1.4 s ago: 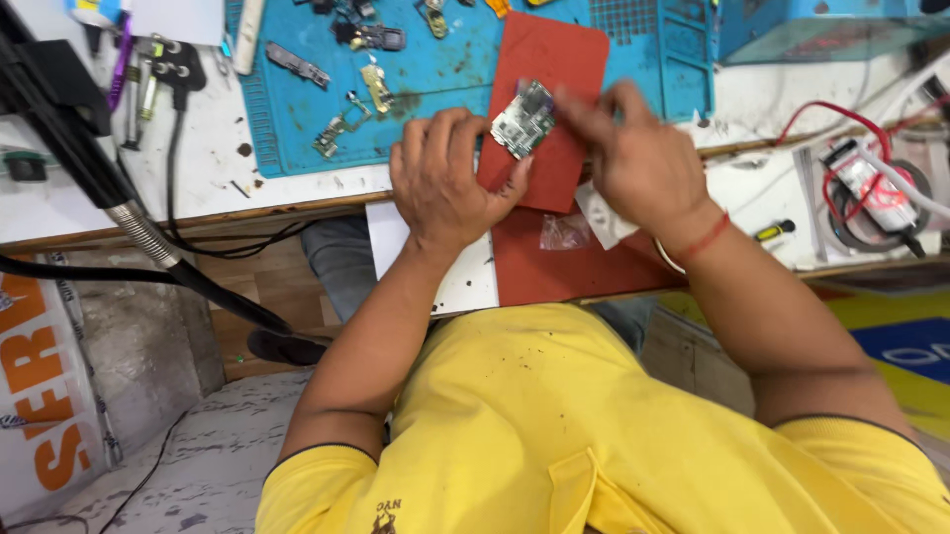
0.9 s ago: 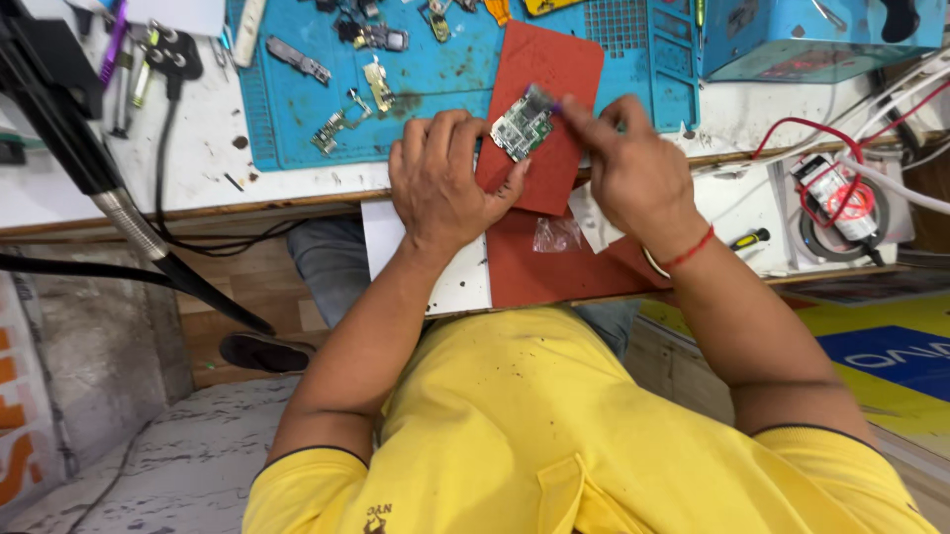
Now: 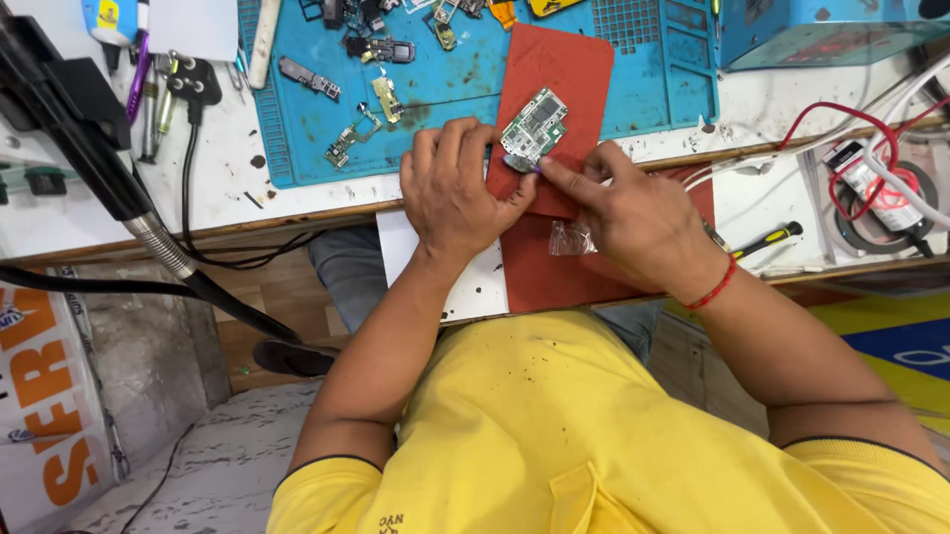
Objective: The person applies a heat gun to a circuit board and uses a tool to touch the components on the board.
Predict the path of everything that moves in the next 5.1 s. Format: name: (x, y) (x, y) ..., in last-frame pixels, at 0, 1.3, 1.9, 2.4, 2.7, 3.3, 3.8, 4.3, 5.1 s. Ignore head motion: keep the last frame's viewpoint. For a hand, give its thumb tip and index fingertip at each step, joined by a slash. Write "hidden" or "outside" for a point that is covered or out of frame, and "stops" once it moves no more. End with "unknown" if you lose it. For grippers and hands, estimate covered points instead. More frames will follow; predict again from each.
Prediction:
purple and teal toothbrush: (552, 175) (569, 156) (564, 138) (632, 211) (616, 239) (621, 252) stops
black heat gun with hose: (71, 126) (71, 126) (71, 126) (71, 126) (71, 126) (486, 235) (428, 182) (395, 137) (395, 141)
small green circuit board: (534, 128) (523, 158) (520, 172) (538, 187) (538, 187) (538, 187) (538, 187) (533, 112) (518, 135)
left hand: (529, 174)/(492, 136) (527, 179)/(488, 148) (526, 183)/(486, 155) (208, 181)/(233, 131) (113, 201)/(142, 160) (422, 255)/(416, 235) (425, 157)/(435, 149) (383, 104)/(393, 120) (388, 114)/(399, 126)
right hand: (597, 206)/(547, 169) (596, 182)/(551, 146) (598, 170)/(552, 128) (656, 227)/(641, 207) (640, 248)/(628, 236) (610, 270)/(645, 173) (556, 182)/(565, 94) (565, 136)/(561, 85) (571, 126)/(552, 94)

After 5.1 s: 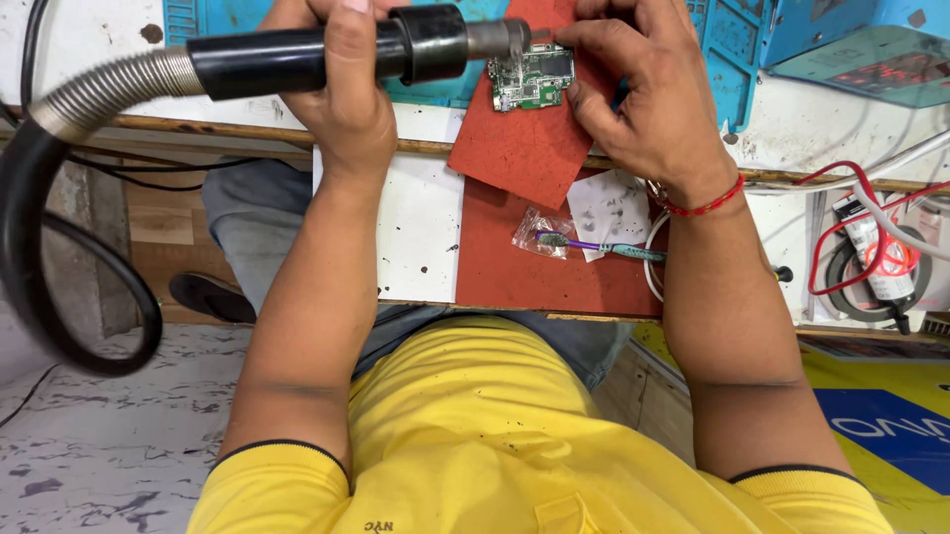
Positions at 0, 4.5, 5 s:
black heat gun with hose: (364, 53) (399, 62) (391, 37)
small green circuit board: (531, 79) hidden (554, 57)
left hand: (359, 11)/(373, 36) (379, 23)/(368, 9) (388, 7)/(386, 15)

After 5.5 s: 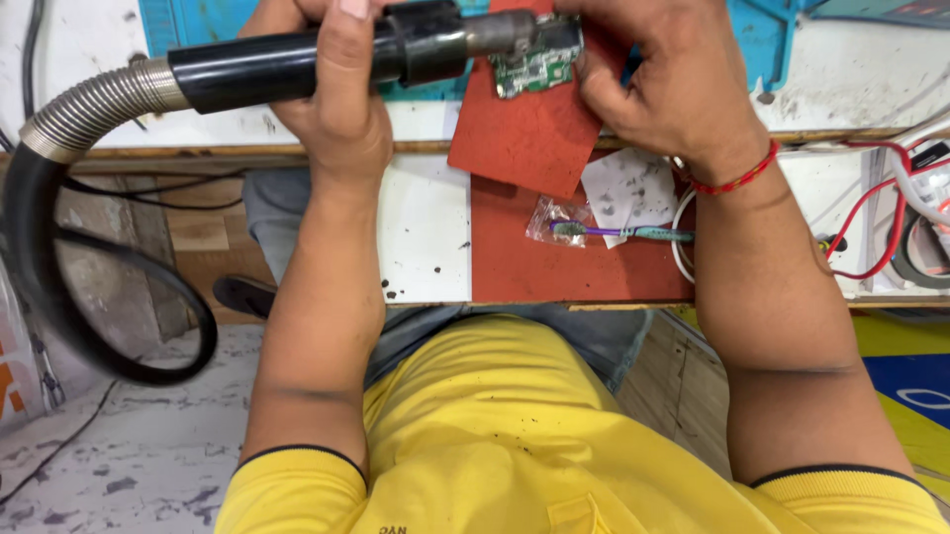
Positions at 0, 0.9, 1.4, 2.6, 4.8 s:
black heat gun with hose: (356, 56) (348, 64) (346, 77) (375, 84) hidden
left hand: (367, 14)/(375, 41) (352, 9)/(356, 43) (345, 19)/(355, 51) (420, 25)/(452, 15) unknown
right hand: (605, 61)/(573, 17) (599, 61)/(570, 21) (600, 59)/(567, 16) (576, 76)/outside unknown

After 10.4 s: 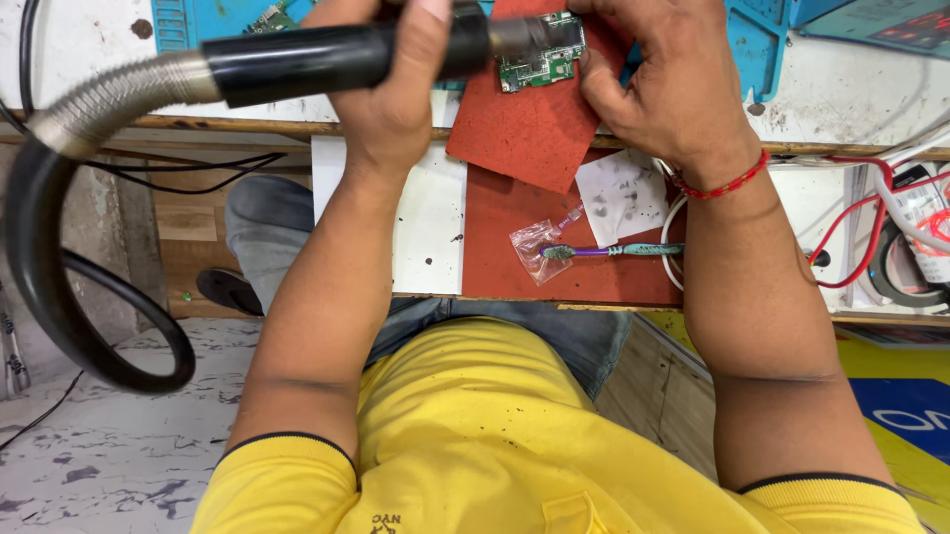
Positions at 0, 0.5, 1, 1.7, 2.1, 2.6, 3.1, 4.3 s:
black heat gun with hose: (378, 55) (374, 48) (371, 41) (353, 47) (365, 50) (367, 50) (382, 67) (370, 58)
left hand: outside/(430, 2) (425, 3)/(413, 4) (428, 6)/outside (428, 9)/(416, 11) (426, 10)/(427, 15) (431, 8)/(425, 14) (440, 11)/(443, 19) outside/(436, 18)
right hand: (610, 57)/(584, 14) (611, 51)/(602, 3) (604, 55)/(598, 12) (608, 59)/(605, 21) (611, 49)/(602, 21) (617, 52)/(606, 17) (611, 58)/(586, 12) (610, 56)/(585, 21)

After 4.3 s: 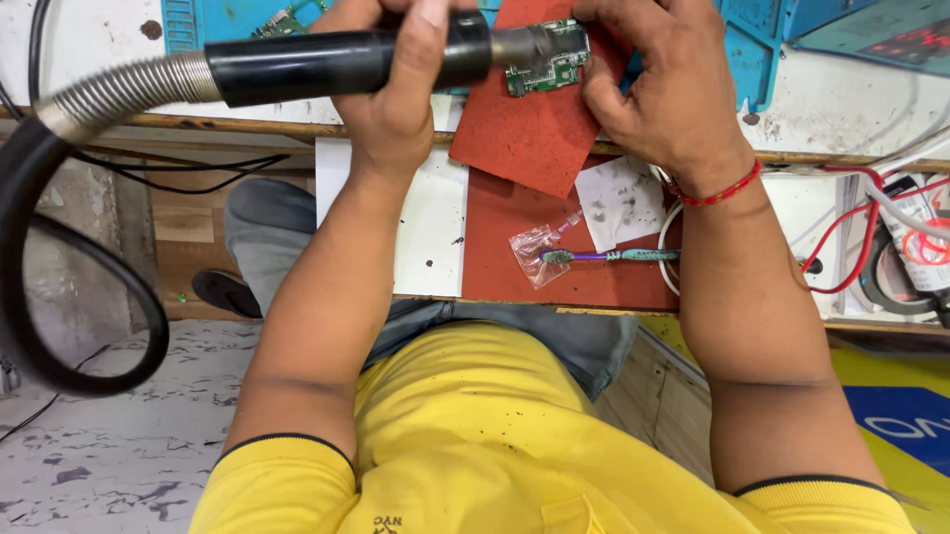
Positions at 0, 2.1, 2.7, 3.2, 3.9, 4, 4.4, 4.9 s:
black heat gun with hose: (378, 61) (347, 63) (366, 57) (373, 62) (386, 66) (382, 62) (381, 62) (376, 55)
left hand: (434, 3)/(445, 23) (412, 20)/(415, 31) (437, 24)/(439, 28) (432, 22)/(423, 19) (445, 14)/(437, 28) (449, 22)/(444, 36) (440, 7)/(444, 16) (442, 7)/(445, 16)
right hand: (616, 64)/(592, 28) (635, 30)/(633, 29) (610, 70)/(597, 39) unknown

